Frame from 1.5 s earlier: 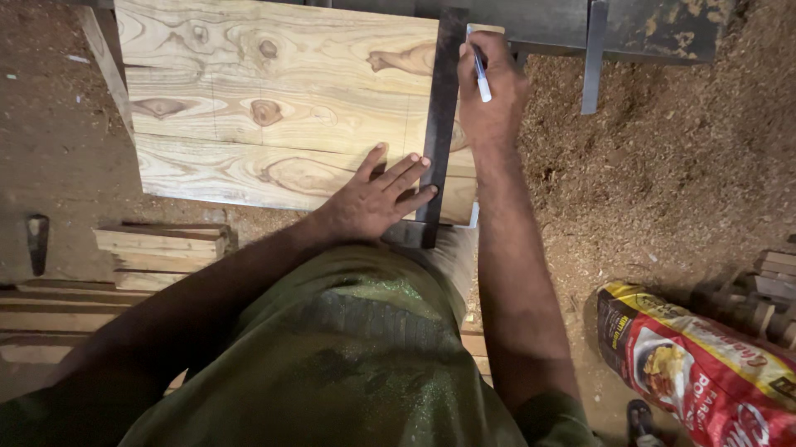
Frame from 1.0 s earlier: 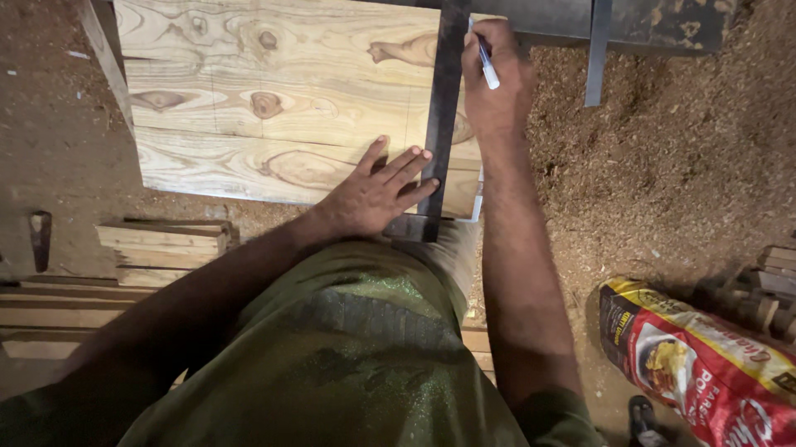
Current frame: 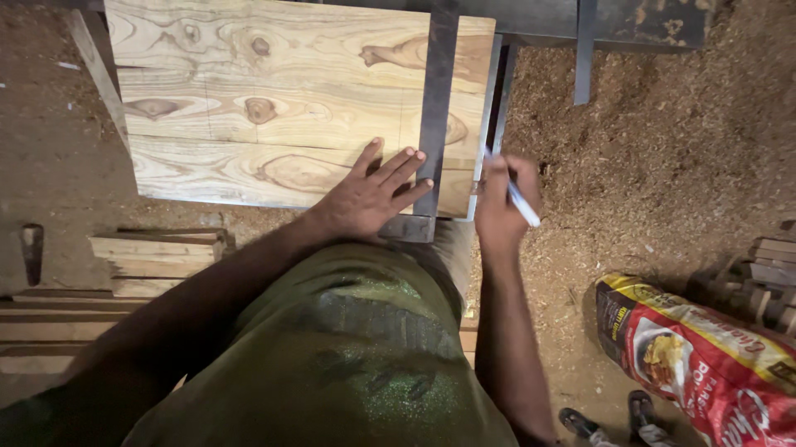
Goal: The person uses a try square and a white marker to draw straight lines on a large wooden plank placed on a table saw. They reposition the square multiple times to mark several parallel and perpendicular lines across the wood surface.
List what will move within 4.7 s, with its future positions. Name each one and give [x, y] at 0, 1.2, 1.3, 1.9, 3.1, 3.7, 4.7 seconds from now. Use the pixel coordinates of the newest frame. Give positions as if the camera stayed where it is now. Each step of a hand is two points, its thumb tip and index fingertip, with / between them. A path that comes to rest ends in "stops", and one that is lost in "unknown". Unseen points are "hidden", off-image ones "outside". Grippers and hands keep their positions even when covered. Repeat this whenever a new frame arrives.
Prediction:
dark metal try square: [434, 117] [385, 116] [386, 117] [387, 118] [386, 122] [388, 118] [388, 114]
white and blue marker pen: [514, 192] [412, 224] [412, 224] [413, 223] [404, 203] [435, 220] [419, 75]
left hand: [410, 232]/[428, 179] [351, 254]/[379, 180] [349, 255]/[380, 181] [346, 252]/[383, 180] [359, 230]/[385, 177] [352, 202]/[383, 176] [350, 196]/[384, 177]
right hand: [498, 165]/[495, 170] [388, 220]/[384, 229] [388, 220]/[385, 229] [389, 219]/[384, 231] [393, 185]/[397, 171] [413, 195]/[415, 194] [405, 56]/[406, 50]

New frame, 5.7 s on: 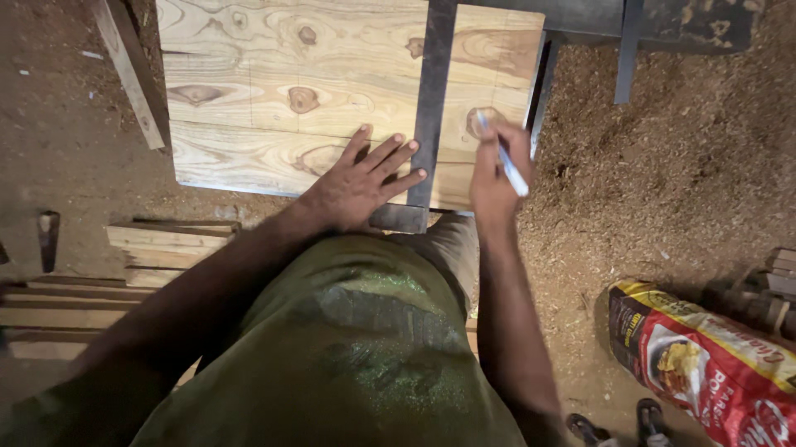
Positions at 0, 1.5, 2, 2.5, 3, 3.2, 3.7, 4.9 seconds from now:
dark metal try square: [430, 107] [316, 145] [295, 137] stops
white and blue marker pen: [505, 158] [388, 235] [383, 221] [402, 204] [397, 206] [392, 209] [395, 202] [393, 201]
left hand: [391, 211]/[423, 171] [326, 210]/[332, 201] [333, 201]/[332, 190] [332, 200]/[331, 193] stops
right hand: [489, 135]/[489, 133] [377, 262]/[359, 226] [387, 253]/[357, 218] [403, 235]/[385, 203] [398, 244]/[384, 210] [393, 248]/[377, 214] [398, 245]/[381, 205] [395, 246]/[380, 206]

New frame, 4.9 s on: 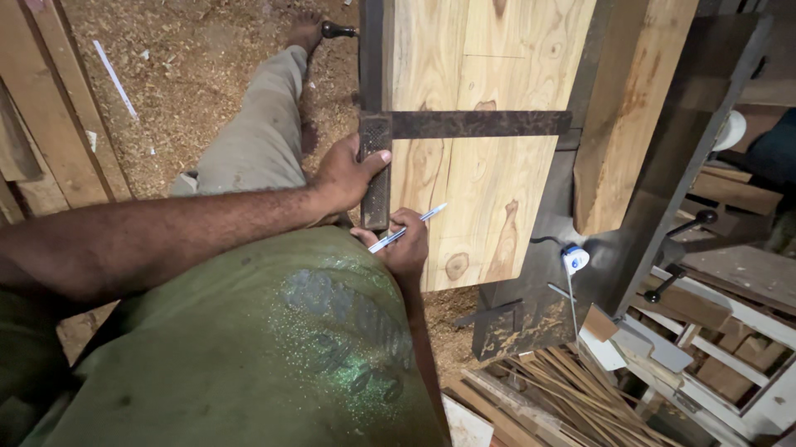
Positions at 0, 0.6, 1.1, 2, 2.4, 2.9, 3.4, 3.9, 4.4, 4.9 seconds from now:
white and blue marker pen: [407, 228] [448, 236] [523, 150] [512, 128] [508, 126] [509, 122] [503, 120] [441, 114] [448, 114] [455, 113]
right hand: [351, 232]/[399, 215] [439, 218]/[446, 205] [500, 134]/[497, 124] [487, 112]/[483, 109] [484, 110]/[479, 109] [483, 108]/[476, 106] [476, 106]/[469, 106] [413, 107]/[412, 107] [424, 107]/[422, 109] [430, 108]/[426, 111]

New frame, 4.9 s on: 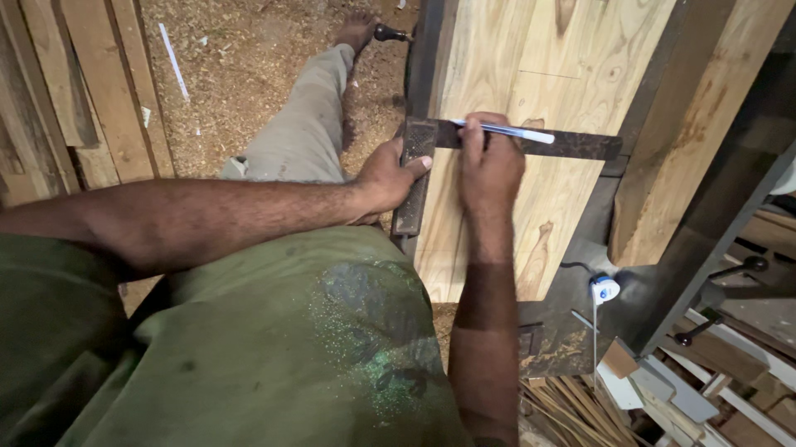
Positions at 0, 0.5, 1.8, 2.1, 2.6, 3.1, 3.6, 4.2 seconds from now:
white and blue marker pen: [502, 129] [554, 134] [621, 147] [628, 146] [655, 148] [674, 155] [652, 149] [616, 150]
right hand: [478, 121]/[472, 123] [527, 124]/[526, 122] [594, 135]/[589, 133] [604, 134]/[596, 134] [630, 135]/[624, 136] [651, 139]/[648, 138] [629, 136]/[625, 136] [593, 135]/[595, 135]

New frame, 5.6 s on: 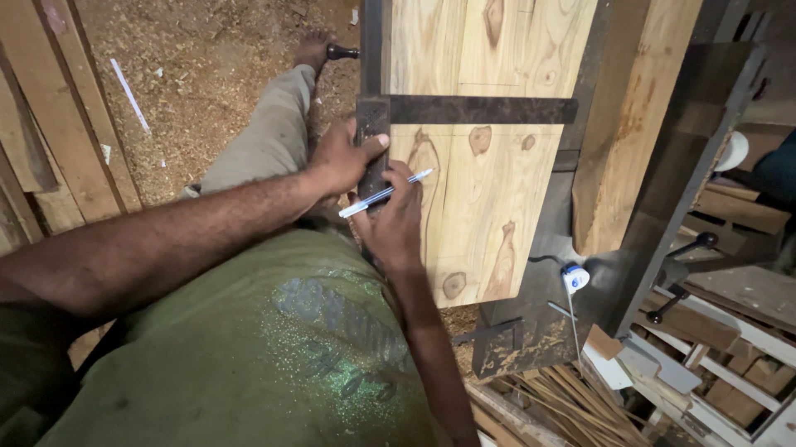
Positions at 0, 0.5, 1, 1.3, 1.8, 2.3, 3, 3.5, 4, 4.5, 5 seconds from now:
white and blue marker pen: [386, 192] [388, 180] [388, 180] [388, 180] [387, 179] [419, 190] [579, 102] [590, 93] [611, 92] [628, 89] [626, 94]
left hand: [384, 140]/[379, 138] [384, 130]/[382, 129] [385, 131]/[382, 134] [386, 128]/[382, 129] stops
right hand: [350, 202]/[388, 172] [352, 188]/[390, 158] [351, 186]/[391, 156] [353, 186]/[390, 156] [354, 186]/[390, 156] [435, 161]/[419, 144] [554, 87]/[543, 94] [561, 81]/[554, 89] [583, 80]/[579, 86] [602, 76]/[604, 81] [599, 82]/[597, 87]

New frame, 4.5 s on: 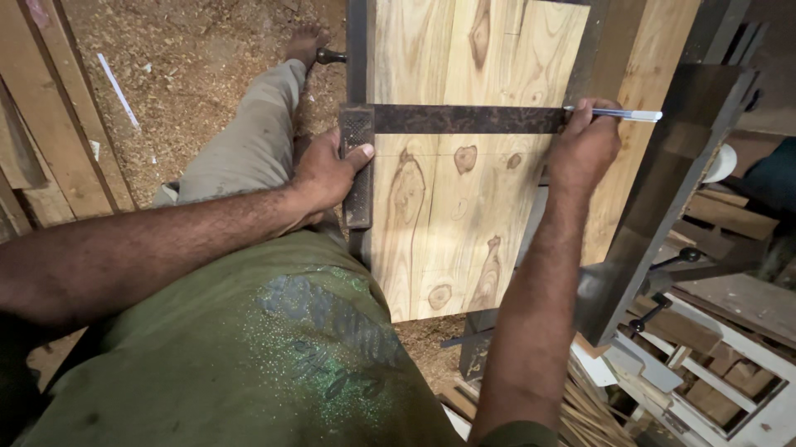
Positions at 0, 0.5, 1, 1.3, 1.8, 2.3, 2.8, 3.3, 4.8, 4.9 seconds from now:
white and blue marker pen: [612, 113] [610, 118] [577, 117] [563, 118] [616, 121] [494, 122] [489, 116] [439, 116] [490, 113] [489, 112]
right hand: [587, 99]/[589, 102] [584, 104]/[582, 108] [550, 100]/[541, 102] [535, 103]/[528, 111] [592, 106]/[591, 109] [465, 108]/[463, 110] [463, 106]/[464, 108] [408, 106]/[409, 107] [458, 103]/[461, 104] [461, 105]/[461, 107]

